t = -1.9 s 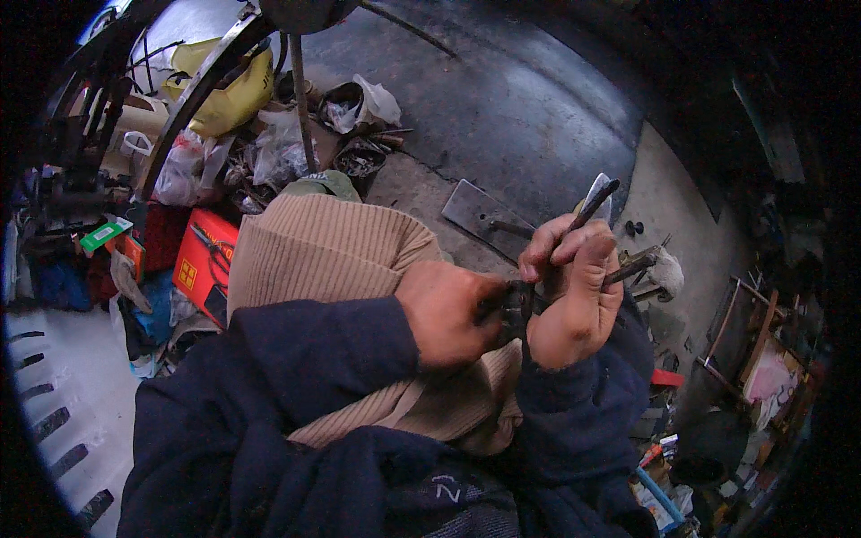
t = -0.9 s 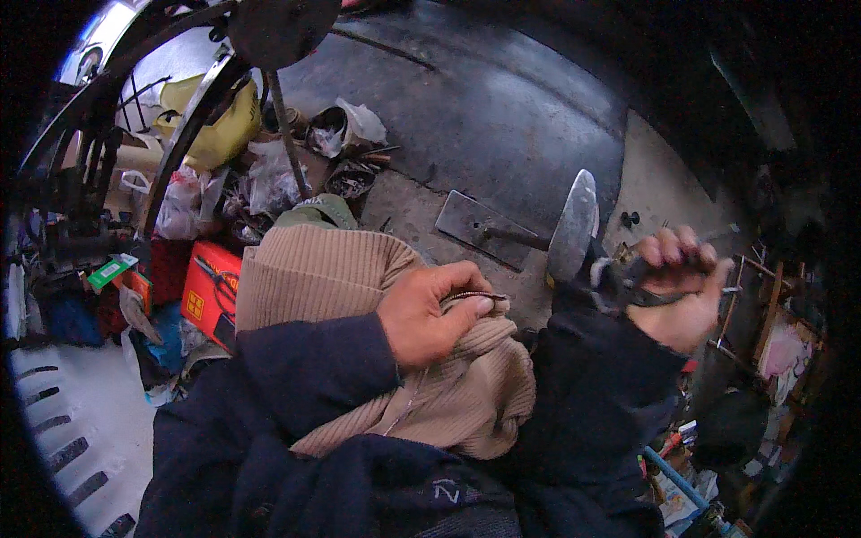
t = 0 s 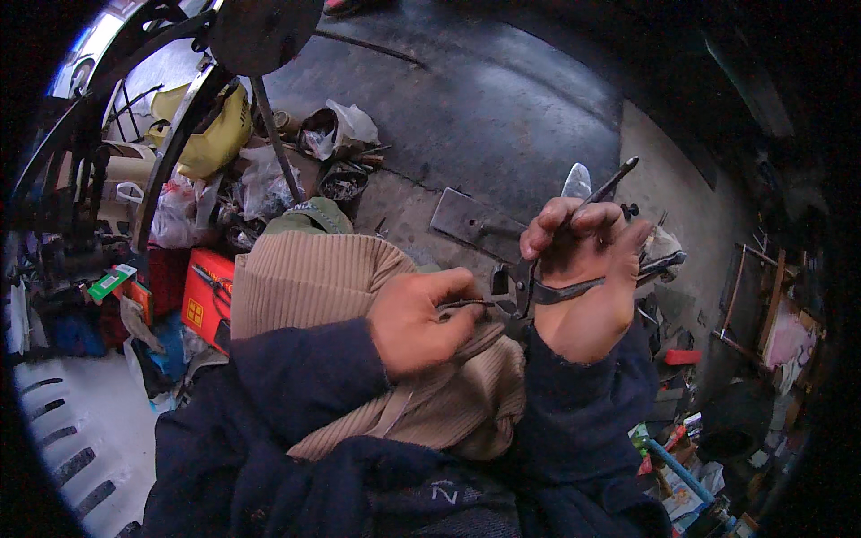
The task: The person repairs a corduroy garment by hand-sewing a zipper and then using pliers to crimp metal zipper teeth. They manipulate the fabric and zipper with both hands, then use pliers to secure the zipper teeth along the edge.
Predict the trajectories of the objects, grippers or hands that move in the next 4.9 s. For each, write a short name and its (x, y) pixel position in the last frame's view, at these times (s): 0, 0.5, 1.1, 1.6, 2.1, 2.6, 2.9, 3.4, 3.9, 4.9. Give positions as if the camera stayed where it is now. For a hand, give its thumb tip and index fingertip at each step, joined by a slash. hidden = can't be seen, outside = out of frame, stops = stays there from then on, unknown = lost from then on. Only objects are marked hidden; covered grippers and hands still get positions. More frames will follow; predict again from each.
metal pincer pliers: (554, 272) (541, 281) (547, 288) (542, 280) (540, 284) (541, 285) (549, 290) (628, 278) (555, 283) (528, 284)
left hand: (472, 312)/(469, 304) (478, 318)/(473, 310) (478, 320)/(475, 316) (477, 319)/(472, 313) (476, 321)/(473, 313) (470, 323)/(474, 314) (479, 329)/(483, 316) (476, 316)/(470, 309) (475, 318)/(470, 312) (469, 322)/(462, 313)
right hand: (653, 229)/(587, 223) (624, 220)/(558, 241) (638, 218)/(574, 250) (638, 230)/(558, 231) (625, 224)/(564, 247) (623, 220)/(568, 245) (640, 233)/(585, 262) (717, 248)/(679, 248) (641, 227)/(572, 234) (599, 218)/(544, 239)

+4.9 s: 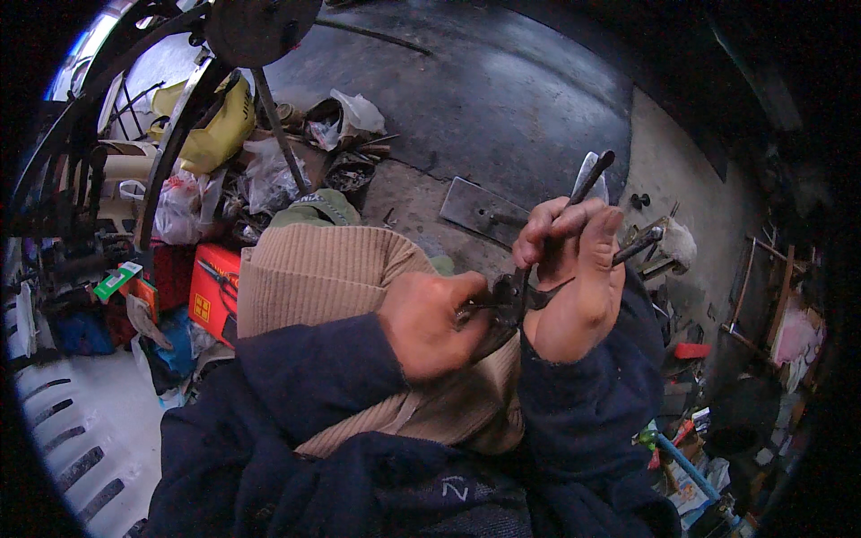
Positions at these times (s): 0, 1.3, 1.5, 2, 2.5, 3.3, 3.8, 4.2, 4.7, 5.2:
metal pincer pliers: (543, 280) (556, 276) (553, 274) (552, 274) (554, 279) (565, 251) (530, 274) (535, 270) (525, 277) (516, 280)
beige corduroy zippered garment: (417, 390) (426, 386) (428, 386) (427, 387) (429, 390) (429, 367) (435, 358) stops
left hand: (481, 317)/(473, 307) (481, 317)/(481, 305) (482, 318)/(483, 305) (479, 318)/(477, 312) (483, 322)/(486, 315) (470, 297)/(480, 294) (469, 294)/(471, 283) (467, 292)/(467, 281) (467, 296)/(468, 282) (472, 302)/(470, 288)
right hand: (617, 212)/(559, 233) (640, 207)/(596, 228) (631, 203)/(591, 222) (624, 201)/(583, 222) (635, 209)/(594, 231) (525, 266)/(515, 256) (497, 297)/(500, 295) (497, 292)/(491, 289) (491, 292)/(488, 291) (490, 297)/(490, 296)

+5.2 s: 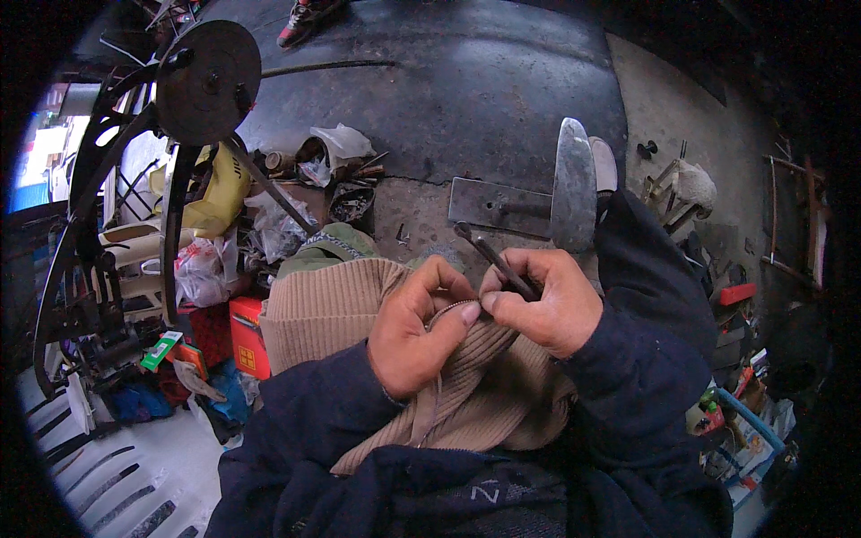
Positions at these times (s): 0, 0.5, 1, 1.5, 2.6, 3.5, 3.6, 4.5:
metal pincer pliers: (514, 278) (514, 279) (518, 278) (526, 265) (546, 294) (542, 272) stops
beige corduroy zippered garment: (447, 374) (447, 374) (440, 367) (440, 366) (442, 369) (437, 396) stops
left hand: (471, 312)/(468, 298) (468, 310)/(464, 295) (460, 302)/(462, 289) (460, 300)/(469, 292) (471, 308)/(468, 296) (484, 317)/(478, 304) stops
right hand: (490, 303)/(491, 301) (493, 304)/(494, 302) (490, 301)/(491, 298) (491, 290)/(494, 295) (524, 245)/(519, 264) (649, 197)/(566, 227) (648, 196)/(564, 226) (631, 191)/(570, 233)

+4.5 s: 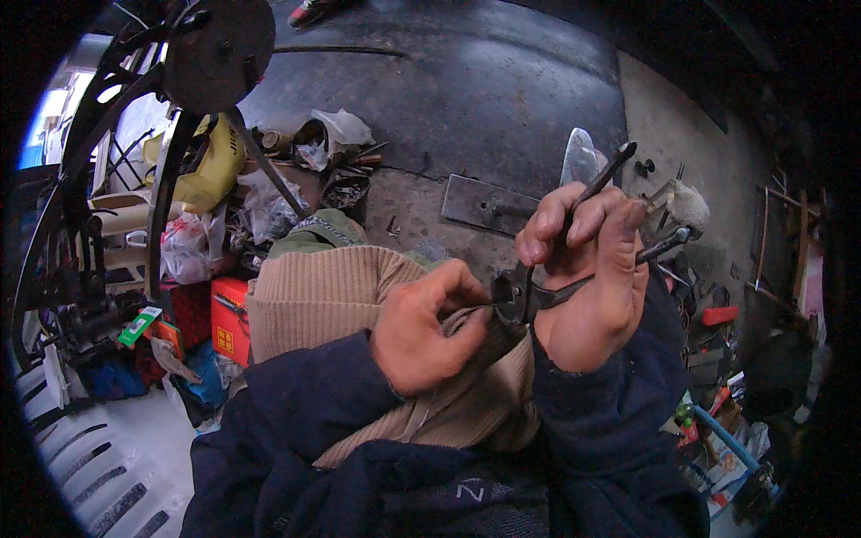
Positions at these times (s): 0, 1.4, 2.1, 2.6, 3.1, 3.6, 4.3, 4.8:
right hand: (644, 203)/(580, 237) (666, 212)/(588, 235) (650, 206)/(573, 235) unknown

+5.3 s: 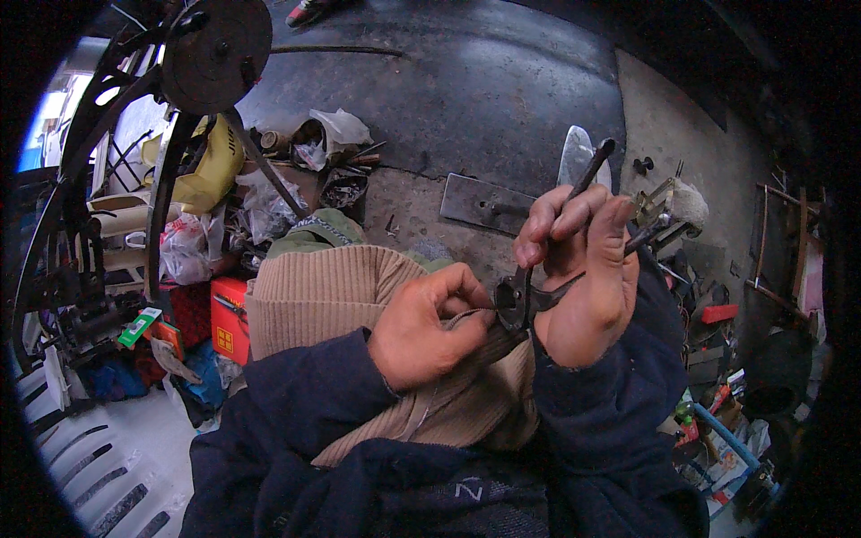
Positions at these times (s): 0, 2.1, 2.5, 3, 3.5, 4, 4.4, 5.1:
metal pincer pliers: (542, 277) (542, 279) (546, 283) (678, 256) (557, 259) (559, 279) (564, 317) (512, 302)
beige corduroy zippered garment: (424, 389) (423, 392) (423, 391) (428, 382) (434, 374) (434, 366) (421, 386) (421, 394)
left hand: (486, 322)/(481, 311) (484, 321)/(480, 309) (486, 321)/(483, 310) (472, 316)/(470, 306) (465, 314)/(461, 297) (441, 308)/(453, 266) (425, 334)/(448, 261) (399, 335)/(402, 262)
right hand: (632, 198)/(563, 231) (629, 193)/(569, 230) (645, 200)/(583, 234) (763, 202)/(728, 213) (513, 278)/(504, 268) (510, 310)/(507, 300) (518, 359)/(513, 353) (467, 350)/(456, 318)

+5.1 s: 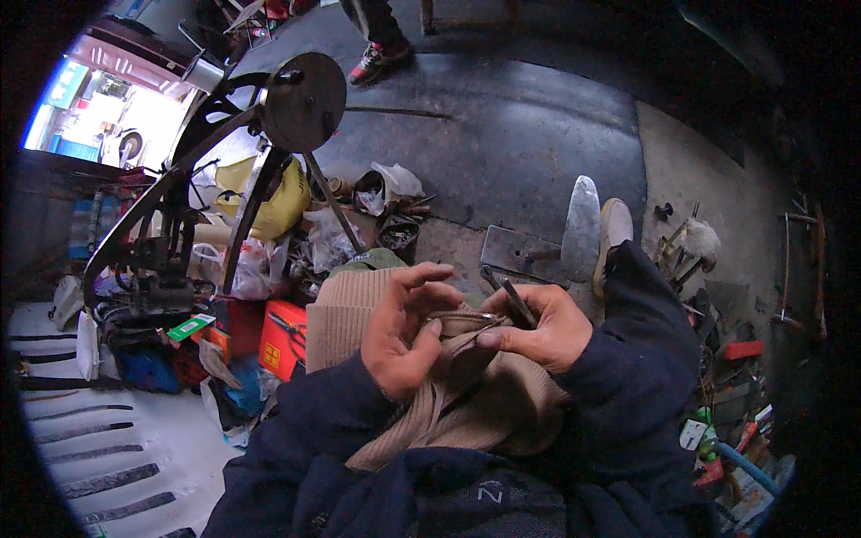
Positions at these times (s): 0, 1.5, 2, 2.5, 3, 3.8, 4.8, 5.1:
metal pincer pliers: (523, 307) (517, 306) (516, 304) (521, 288) (530, 282) (532, 289) (522, 289) (518, 290)
beige corduroy zippered garment: (448, 377) (444, 387) (438, 385) (428, 372) (426, 384) (434, 386) (426, 385) (425, 383)
left hand: (435, 329)/(442, 270) (438, 349)/(432, 344) (428, 341)/(429, 323) (435, 435)/(436, 404) (386, 406)/(391, 387) (390, 380)/(384, 352) (385, 352)/(405, 315) (399, 343)/(406, 326)
right hand: (487, 341)/(481, 321) (478, 336)/(467, 319) (476, 338)/(470, 318) (486, 316)/(485, 307) (493, 313)/(491, 300) (492, 327)/(488, 309) (486, 321)/(484, 307) (485, 324)/(483, 310)

